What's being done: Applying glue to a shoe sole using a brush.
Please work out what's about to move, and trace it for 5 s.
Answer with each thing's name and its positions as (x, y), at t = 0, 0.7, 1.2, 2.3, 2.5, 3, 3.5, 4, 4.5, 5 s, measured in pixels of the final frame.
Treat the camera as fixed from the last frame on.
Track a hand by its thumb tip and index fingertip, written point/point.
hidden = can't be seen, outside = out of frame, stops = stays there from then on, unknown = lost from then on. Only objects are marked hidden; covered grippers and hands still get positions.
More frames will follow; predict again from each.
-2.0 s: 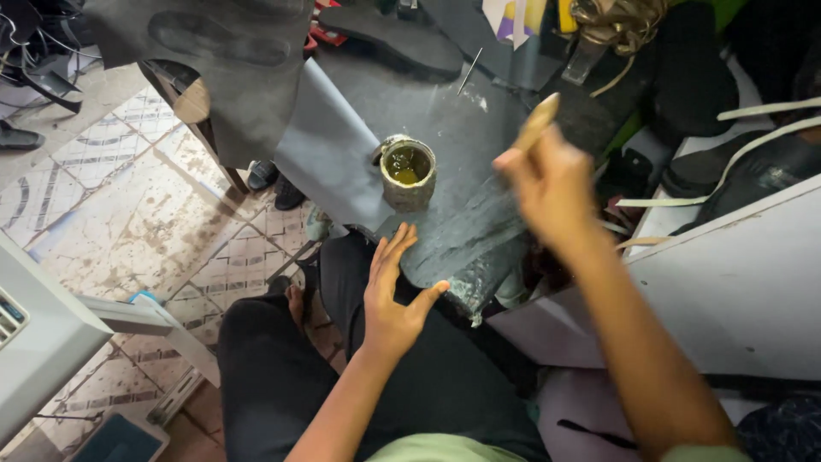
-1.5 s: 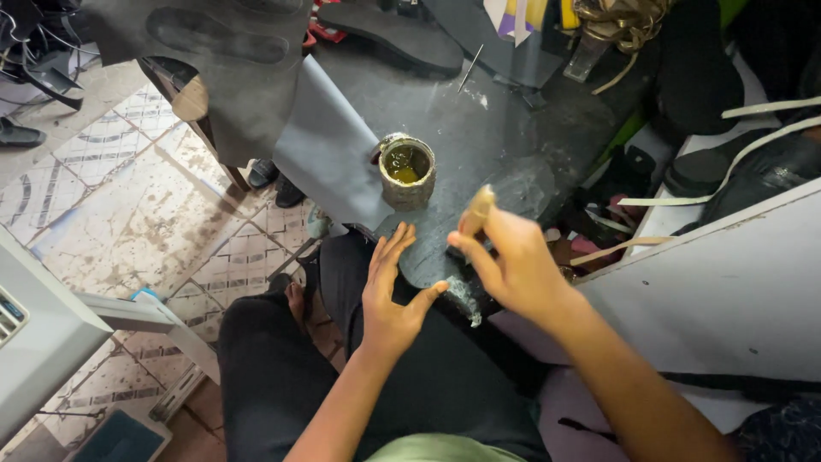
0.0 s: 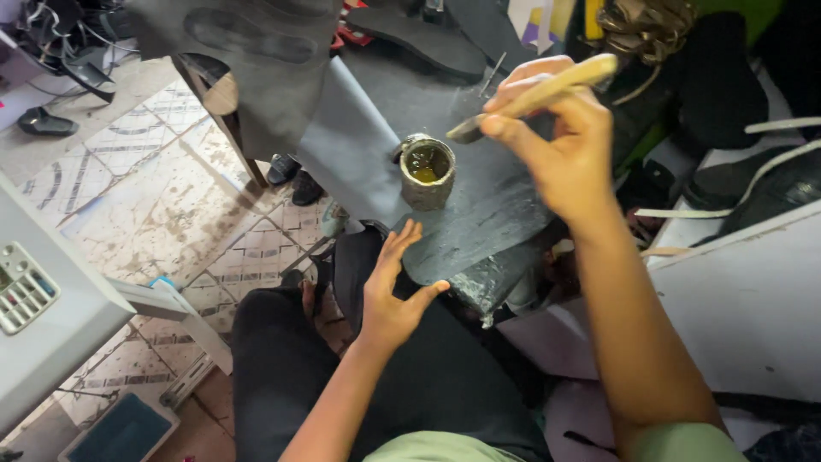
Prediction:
wooden-handled glue brush: (529, 100) (427, 144) (497, 122) (684, 121) (571, 204) (592, 181) (584, 169) (589, 155) (579, 151) (576, 147)
right hand: (484, 123)/(496, 112) (424, 158)/(434, 149) (513, 95)/(512, 103) (665, 126)/(671, 117) (566, 199)/(572, 189) (570, 185)/(584, 173) (560, 186)/(576, 171) (562, 174)/(574, 167) (564, 170)/(570, 160) (566, 167)/(571, 157)

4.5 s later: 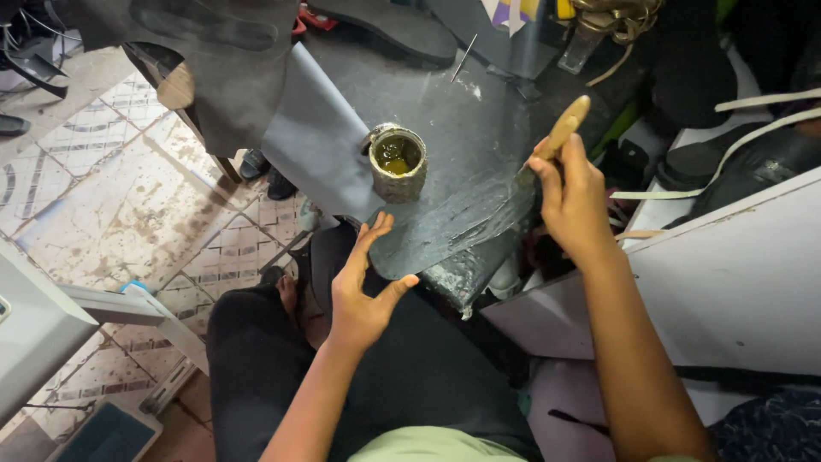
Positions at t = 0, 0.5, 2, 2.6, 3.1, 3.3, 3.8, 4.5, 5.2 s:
wooden-handled glue brush: (552, 141) (549, 137) (560, 134) (574, 159) (558, 135) (495, 201) (512, 193) (529, 212) (565, 128)
right hand: (537, 161)/(543, 150) (539, 157)/(544, 147) (541, 149)/(546, 140) (541, 173)/(552, 163) (530, 158)/(545, 152) (489, 207)/(501, 197) (498, 200)/(514, 193) (512, 221)/(519, 212) (542, 149)/(556, 144)

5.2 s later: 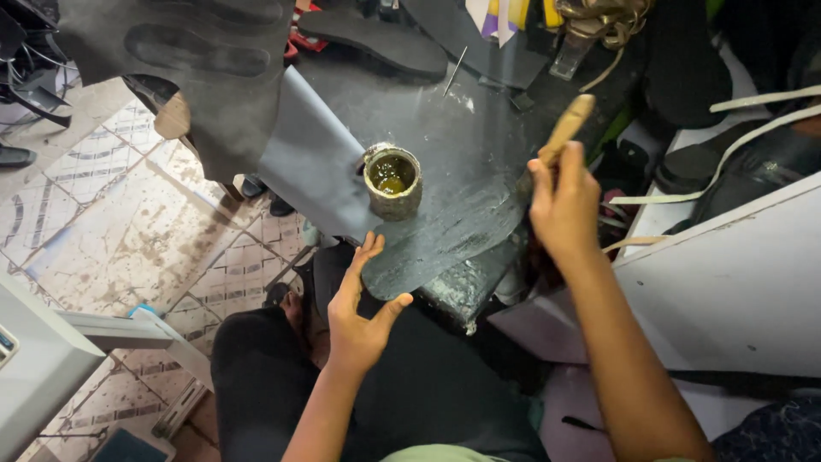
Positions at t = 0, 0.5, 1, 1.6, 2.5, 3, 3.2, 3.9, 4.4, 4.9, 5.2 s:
wooden-handled glue brush: (555, 141) (505, 160) (529, 127) (484, 132) (580, 157) (486, 202) (512, 179) (555, 141) (525, 137) (531, 119) (521, 120)
right hand: (534, 163)/(548, 158) (498, 173)/(515, 171) (503, 149)/(522, 147) (470, 159)/(491, 154) (538, 168)/(553, 156) (465, 222)/(480, 219) (485, 205)/(502, 204) (516, 172)/(535, 169) (499, 167)/(514, 167) (516, 142)/(534, 137) (513, 142)/(530, 134)

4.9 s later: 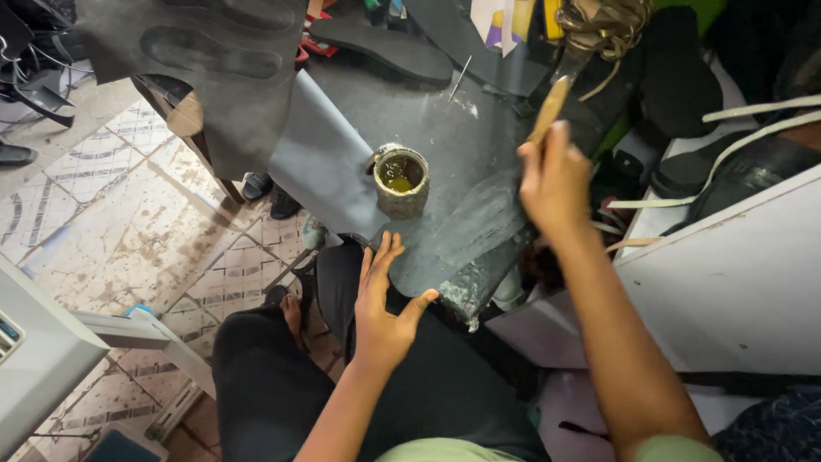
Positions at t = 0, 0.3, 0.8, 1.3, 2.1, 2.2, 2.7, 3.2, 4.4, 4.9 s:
wooden-handled glue brush: (544, 122) (533, 123) (624, 113) (421, 245) (597, 230) (642, 254) (650, 276) (640, 274) (506, 217) (509, 217)
dark grey shoe sole: (462, 235) (464, 235) (467, 233) (478, 220) (469, 231) (475, 232) (538, 176) (557, 155) (538, 160) (538, 160)
dark grey shoe sole: (382, 47) (382, 47) (382, 47) (382, 47) (382, 47) (382, 47) (382, 47) (382, 47) (382, 47) (403, 46)
left hand: (437, 292)/(402, 250) (436, 292)/(403, 249) (438, 296)/(403, 252) (432, 292)/(402, 251) (445, 296)/(402, 246) (451, 297)/(405, 245) (511, 245)/(458, 195) (532, 224)/(481, 165) (353, 63)/(372, 1) (344, 57)/(364, 21)
right hand: (528, 144)/(545, 139) (525, 144)/(542, 137) (586, 119)/(605, 114) (417, 259)/(429, 251) (552, 226)/(568, 213) (585, 240)/(609, 227) (606, 262)/(633, 249) (602, 264)/(620, 254) (487, 227)/(485, 213) (488, 226)/(487, 213)

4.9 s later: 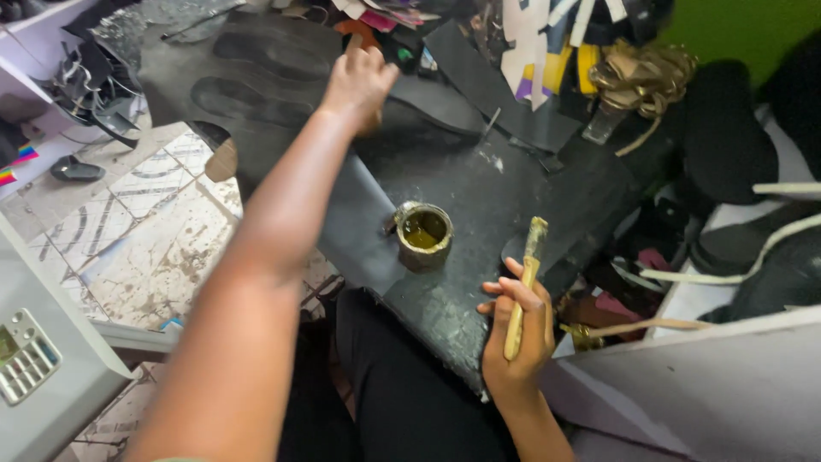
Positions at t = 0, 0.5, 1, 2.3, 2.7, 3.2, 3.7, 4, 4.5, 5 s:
wooden-handled glue brush: (525, 287) (556, 317) (673, 414) (622, 423) (494, 439) (509, 286) (448, 221) (454, 252) (474, 246) (510, 246)
open glue can: (423, 239) (423, 239) (423, 239) (423, 239) (423, 239) (423, 239) (420, 255) (426, 265) (434, 260) (447, 241)
dark grey shoe sole: (423, 100) (347, 154) (468, 364) (459, 341) (462, 352) stops
left hand: (368, 101)/(389, 67) (370, 224)/(359, 201) (436, 399)/(455, 371) (423, 387)/(420, 361) (384, 372)/(388, 354) (372, 343)/(358, 326) (445, 281)/(389, 250) (436, 284)/(388, 256) (437, 282)/(392, 254) (439, 265)/(410, 236)
right hand: (502, 296)/(501, 281) (532, 329)/(539, 305) (649, 431)/(657, 409) outside/(614, 425) outside (512, 282)/(491, 266) (438, 220)/(443, 218) (438, 254)/(448, 256) (472, 235)/(478, 235) (537, 226)/(535, 239)

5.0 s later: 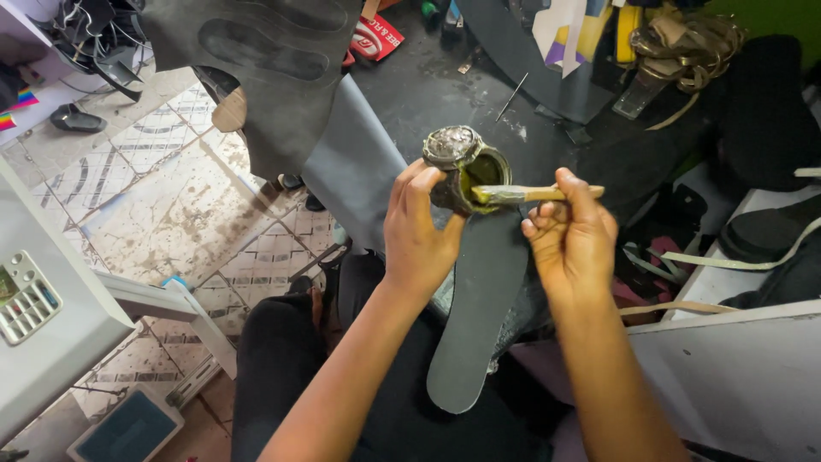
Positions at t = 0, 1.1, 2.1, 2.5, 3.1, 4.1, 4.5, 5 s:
wooden-handled glue brush: (536, 194) (671, 18) (769, 57) outside (579, 270) (502, 304) (521, 208) (526, 202)
open glue can: (475, 181) (479, 142) (482, 139) (472, 156) stops
dark grey shoe sole: (480, 298) (480, 298) (480, 298) (480, 298) (480, 298) (453, 300) (458, 302) (457, 291)
left hand: (463, 208)/(437, 172) (488, 170)/(443, 129) (494, 169)/(454, 122) (467, 207)/(435, 157) (489, 418)/(426, 324) (447, 388)/(404, 332) (449, 385)/(406, 333) (443, 375)/(405, 322)
right hand: (566, 174)/(563, 187) (728, 15)/(697, 25) outside outside (596, 269)/(579, 268) (466, 311)/(476, 305) (500, 225)/(511, 220) (491, 230)/(509, 221)

